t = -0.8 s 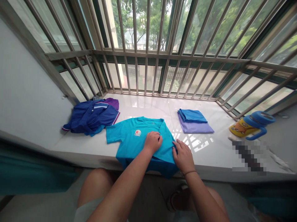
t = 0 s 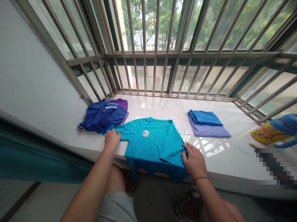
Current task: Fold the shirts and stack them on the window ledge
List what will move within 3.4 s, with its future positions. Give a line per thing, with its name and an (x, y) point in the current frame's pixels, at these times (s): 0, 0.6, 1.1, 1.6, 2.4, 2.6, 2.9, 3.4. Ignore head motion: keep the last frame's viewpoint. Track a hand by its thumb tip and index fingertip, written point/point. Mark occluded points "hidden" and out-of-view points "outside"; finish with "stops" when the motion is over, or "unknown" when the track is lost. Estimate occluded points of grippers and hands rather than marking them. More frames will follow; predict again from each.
turquoise T-shirt with white print: (154, 146) (159, 148) (159, 147) (159, 145) (160, 148) (160, 146) (163, 141) (163, 146)
left hand: (119, 133)/(117, 134) (147, 154)/(148, 152) (144, 159)/(145, 155) (145, 151)/(146, 151) (153, 121)/(149, 119) (153, 116)/(150, 114) (155, 102)/(152, 100) (145, 141)/(146, 142)
right hand: (184, 151)/(182, 145) (184, 151)/(182, 145) (184, 151)/(183, 145) (183, 150)/(182, 146) (170, 124)/(172, 123) (170, 119)/(172, 117) (174, 104)/(175, 104) (182, 142)/(179, 141)

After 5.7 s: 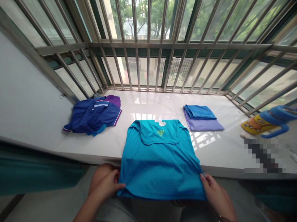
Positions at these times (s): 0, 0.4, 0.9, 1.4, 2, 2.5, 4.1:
turquoise T-shirt with white print: (160, 159) (161, 150) (160, 150) (159, 148) (158, 144) (158, 144) (155, 143)
left hand: (128, 181)/(121, 178) (126, 136)/(125, 138) (127, 123)/(126, 125) (123, 122)/(124, 124) (142, 121)/(139, 120) (134, 123)/(137, 122) (135, 129)/(137, 131)

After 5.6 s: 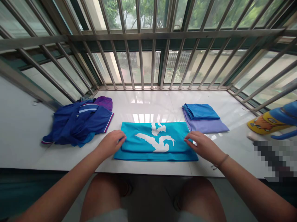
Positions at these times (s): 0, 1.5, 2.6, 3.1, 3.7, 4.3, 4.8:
turquoise T-shirt with white print: (156, 142) (157, 152) (135, 150) (137, 151) (189, 130) (209, 125) (212, 126)
left hand: (125, 138)/(127, 139) (139, 150)/(138, 139) (151, 183)/(157, 173) (125, 162)/(128, 156) (116, 154)/(117, 147) stops
right hand: (185, 140)/(184, 141) (189, 149)/(193, 154) (127, 151)/(129, 155) (148, 148)/(151, 150) (201, 124)/(202, 121) (222, 118)/(225, 121) (191, 161)/(192, 153)

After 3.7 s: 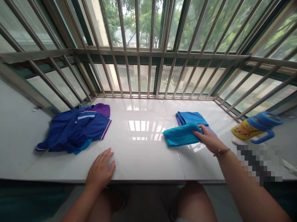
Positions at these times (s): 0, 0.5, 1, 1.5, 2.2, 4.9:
turquoise T-shirt with white print: (182, 136) (199, 131) (202, 133) stops
navy polo shirt with striped trim: (75, 130) (75, 130) (75, 130) (75, 130) hidden outside
right hand: (191, 130)/(193, 128) (210, 125)/(213, 128) (184, 166)/(185, 158) (183, 170)/(179, 164) (182, 169)/(179, 163) outside

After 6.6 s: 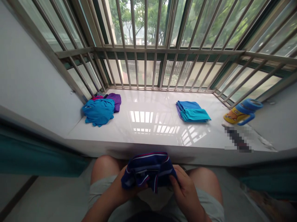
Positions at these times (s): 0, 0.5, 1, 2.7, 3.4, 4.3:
navy polo shirt with striped trim: (149, 173) (160, 176) (152, 152) (153, 135) (152, 135) (148, 134)
left hand: (146, 182)/(146, 166) (128, 176)/(120, 184) (122, 126)/(118, 128) (174, 128)/(170, 120) (172, 126)/(169, 120) (174, 129)/(174, 126)
right hand: (170, 175)/(163, 174) (192, 180)/(186, 176) unknown

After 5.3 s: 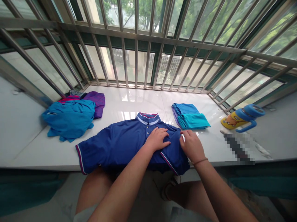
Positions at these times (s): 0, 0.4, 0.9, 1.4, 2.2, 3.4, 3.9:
navy polo shirt with striped trim: (139, 146) (137, 145) (141, 147) (141, 148) (150, 148) stops
left hand: (169, 143)/(169, 137) (164, 135)/(165, 135) (131, 132)/(132, 129) (83, 146)/(80, 150) (126, 138)/(130, 132) (106, 166)/(108, 159) (94, 167)/(101, 162)
right hand: (181, 136)/(179, 134) (169, 135)/(170, 128) (144, 130)/(146, 122) stops

